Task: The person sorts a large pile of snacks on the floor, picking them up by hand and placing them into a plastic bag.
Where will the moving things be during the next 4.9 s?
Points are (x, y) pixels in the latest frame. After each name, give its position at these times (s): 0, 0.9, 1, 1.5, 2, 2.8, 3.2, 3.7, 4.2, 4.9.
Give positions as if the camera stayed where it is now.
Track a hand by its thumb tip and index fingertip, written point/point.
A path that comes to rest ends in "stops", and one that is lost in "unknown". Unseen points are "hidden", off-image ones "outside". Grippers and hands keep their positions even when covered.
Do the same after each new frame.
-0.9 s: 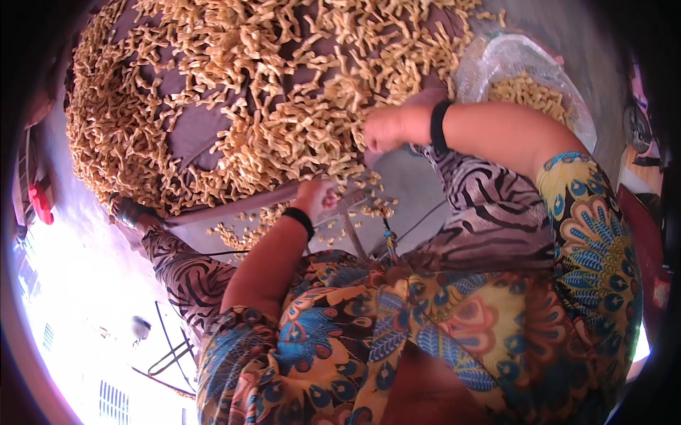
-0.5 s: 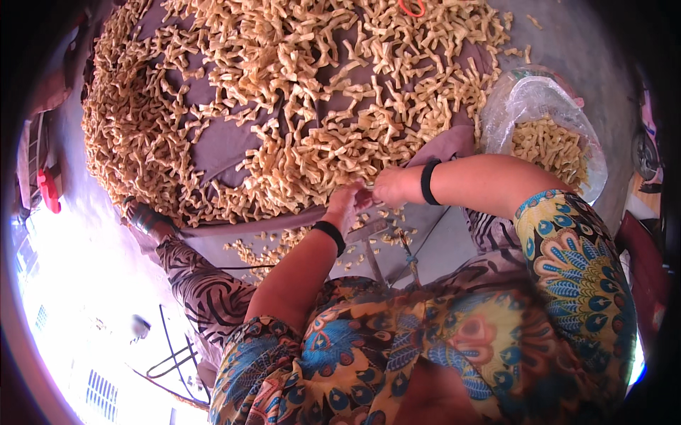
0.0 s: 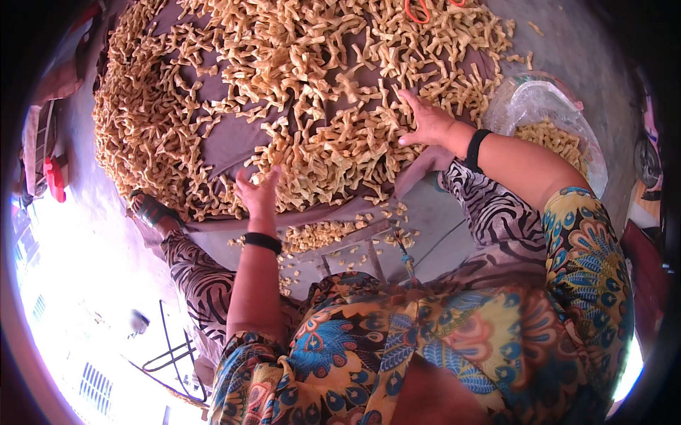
clear plastic bag: (548, 136) (548, 136) (548, 136) (548, 136) (548, 136) (519, 150) (525, 149) (528, 147) (548, 159) (554, 166)
double handful of yellow snack sticks: (335, 154) (322, 138) (324, 124) (482, 74) (562, 185) hidden hidden hidden hidden hidden
left hand: (277, 168)/(248, 170) (312, 126)/(310, 121) (309, 120)/(305, 115) (458, 34)/(443, 27) (576, 184)/(566, 159) (493, 133)/(485, 127) (503, 135)/(502, 135) (507, 118)/(509, 122) (521, 129)/(522, 123) (544, 144)/(541, 138)
right hand: (404, 140)/(402, 93) (332, 160)/(338, 120) (333, 156)/(338, 113) (490, 110)/(488, 56) (557, 192)/(564, 184) (551, 179)/(553, 176) (555, 191)/(567, 192) (510, 224)/(518, 212) (539, 246)/(542, 245) (545, 247)/(546, 236)

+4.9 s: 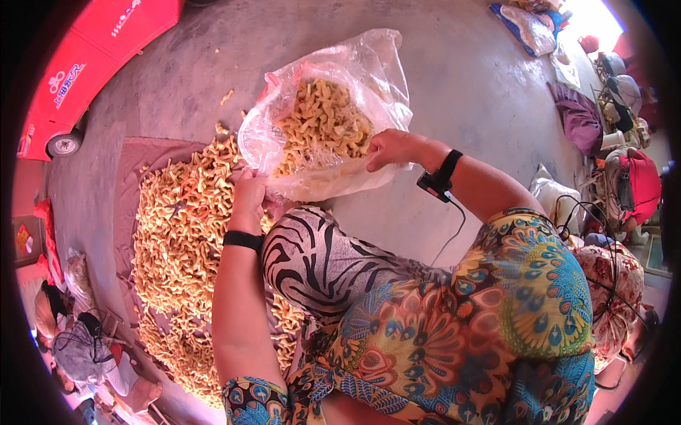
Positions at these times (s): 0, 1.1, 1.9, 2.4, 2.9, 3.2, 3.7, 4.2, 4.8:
clear plastic bag: (322, 122) (321, 136) (321, 132) (323, 130) (404, 59) (389, 88) (356, 77) (366, 124) (367, 125)
left hand: (264, 173)/(265, 170) (258, 186)/(261, 181) (262, 205)/(260, 195) (279, 206)/(281, 203) (341, 60)/(349, 50) (324, 97)/(320, 91) (198, 100)/(218, 98) (267, 136)/(272, 134) (291, 315)/(290, 318)
right hand: (372, 170)/(373, 157) (335, 213)/(334, 211) (354, 157)/(361, 149) (368, 98)/(374, 92) outside (457, 28)/(464, 25) (470, 34)/(451, 37) (459, 63)/(446, 64) outside

